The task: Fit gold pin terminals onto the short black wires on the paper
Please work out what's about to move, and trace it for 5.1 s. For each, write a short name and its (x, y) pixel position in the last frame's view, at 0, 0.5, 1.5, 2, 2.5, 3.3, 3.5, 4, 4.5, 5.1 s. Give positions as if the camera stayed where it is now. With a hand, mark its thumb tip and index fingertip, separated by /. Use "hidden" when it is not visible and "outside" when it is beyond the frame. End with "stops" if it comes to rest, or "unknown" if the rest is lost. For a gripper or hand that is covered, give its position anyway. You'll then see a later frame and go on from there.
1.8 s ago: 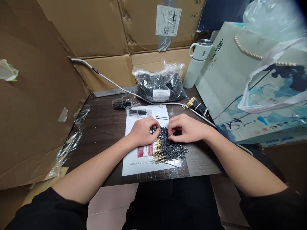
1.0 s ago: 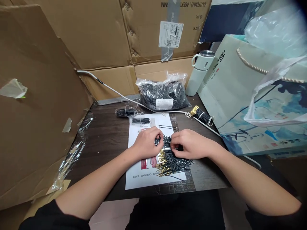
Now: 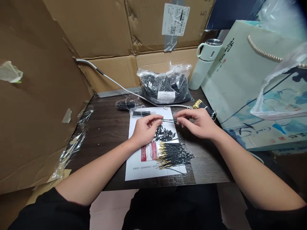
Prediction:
left hand: (162, 120)/(163, 118) (162, 120)/(163, 119) (164, 124)/(166, 123) (165, 125)/(166, 123) (164, 124)/(165, 123) (164, 133)/(166, 132) (169, 135)/(169, 136) (167, 136)/(168, 139) (162, 121)/(162, 122) (162, 122)/(163, 123)
right hand: (179, 119)/(175, 119) (180, 116)/(178, 118) (177, 121)/(176, 124) (175, 122)/(175, 125) (175, 121)/(175, 124) (177, 115)/(175, 114) (175, 118)/(173, 116) (175, 117)/(176, 117) (176, 117)/(179, 119) (177, 117)/(177, 121)

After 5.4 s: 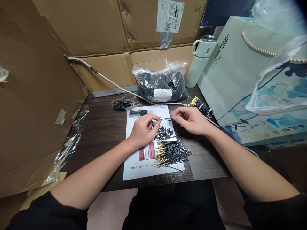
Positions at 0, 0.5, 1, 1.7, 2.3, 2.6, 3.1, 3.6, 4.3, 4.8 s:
left hand: (159, 122)/(160, 122) (159, 123)/(160, 123) (160, 124)/(161, 124) (161, 124)/(161, 122) (161, 124)/(161, 123) (161, 124)/(161, 124) (158, 124)/(158, 118) (155, 124)/(156, 125) (162, 128)/(164, 126) (160, 130)/(164, 130)
right hand: (173, 118)/(174, 120) (173, 118)/(173, 120) (173, 118)/(173, 120) (171, 119)/(171, 122) (172, 119)/(172, 121) (172, 119)/(172, 121) (171, 117)/(171, 119) (167, 120)/(167, 122) (172, 134)/(174, 135) (174, 137)/(175, 140)

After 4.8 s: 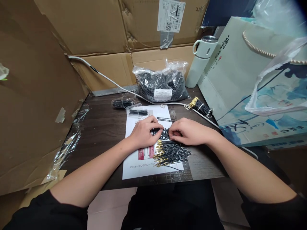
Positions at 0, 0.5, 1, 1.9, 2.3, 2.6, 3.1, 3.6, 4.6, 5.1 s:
short black wire with gold pin: hidden hidden (167, 140) (167, 139) (166, 117) stops
left hand: (160, 130)/(164, 130) (160, 131)/(161, 132) (159, 130)/(161, 132) (159, 120)/(161, 117) (159, 119)/(160, 118) (159, 119)/(160, 118) (161, 120)/(160, 119) (161, 123)/(162, 121) stops
right hand: (174, 137)/(175, 140) (176, 139)/(178, 140) (176, 139)/(178, 140) (176, 139)/(178, 139) (176, 121)/(171, 120) (177, 121)/(173, 122) (177, 121)/(174, 122) (174, 120)/(172, 122) stops

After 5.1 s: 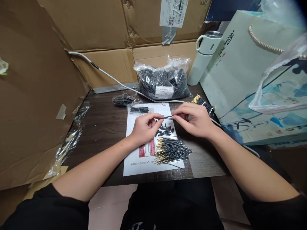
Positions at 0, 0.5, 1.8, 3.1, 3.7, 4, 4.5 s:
short black wire with gold pin: hidden hidden hidden hidden hidden (168, 124) (168, 113)
left hand: (162, 121)/(163, 119) (159, 121)/(159, 115) (159, 123)/(160, 124) (162, 126)/(164, 128) (161, 127)/(162, 129) (161, 118)/(161, 119) (163, 117)/(160, 114)
right hand: (175, 117)/(173, 118) (175, 116)/(173, 118) (175, 119)/(176, 118) (177, 136)/(177, 140) (180, 138)/(181, 140) (178, 130)/(178, 131) (178, 114)/(175, 114)

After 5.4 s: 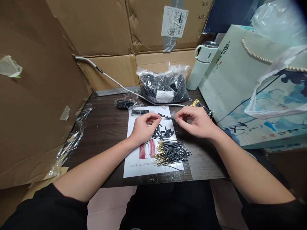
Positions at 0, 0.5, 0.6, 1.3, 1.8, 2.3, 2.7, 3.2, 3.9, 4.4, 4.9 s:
left hand: (162, 120)/(161, 118) (162, 122)/(163, 121) (162, 122)/(163, 122) (162, 122)/(163, 121) (162, 122)/(163, 120) (162, 121)/(162, 120) (162, 129)/(164, 129) (163, 131)/(163, 134) (161, 131)/(162, 134) (160, 125)/(162, 125) (161, 123)/(162, 123)

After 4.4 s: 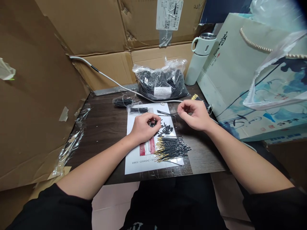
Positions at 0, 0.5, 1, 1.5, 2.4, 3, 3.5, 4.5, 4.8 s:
short black wire with gold pin: (169, 114) (169, 116) (169, 116) (169, 117) (168, 115) (163, 117) stops
right hand: (180, 114)/(180, 115) (180, 115)/(180, 116) (181, 115)/(180, 116) (178, 115)/(178, 116) (176, 115)/(177, 115) (171, 116)/(170, 118) (171, 116)/(170, 117) (173, 120)/(173, 119) (176, 135)/(177, 136)

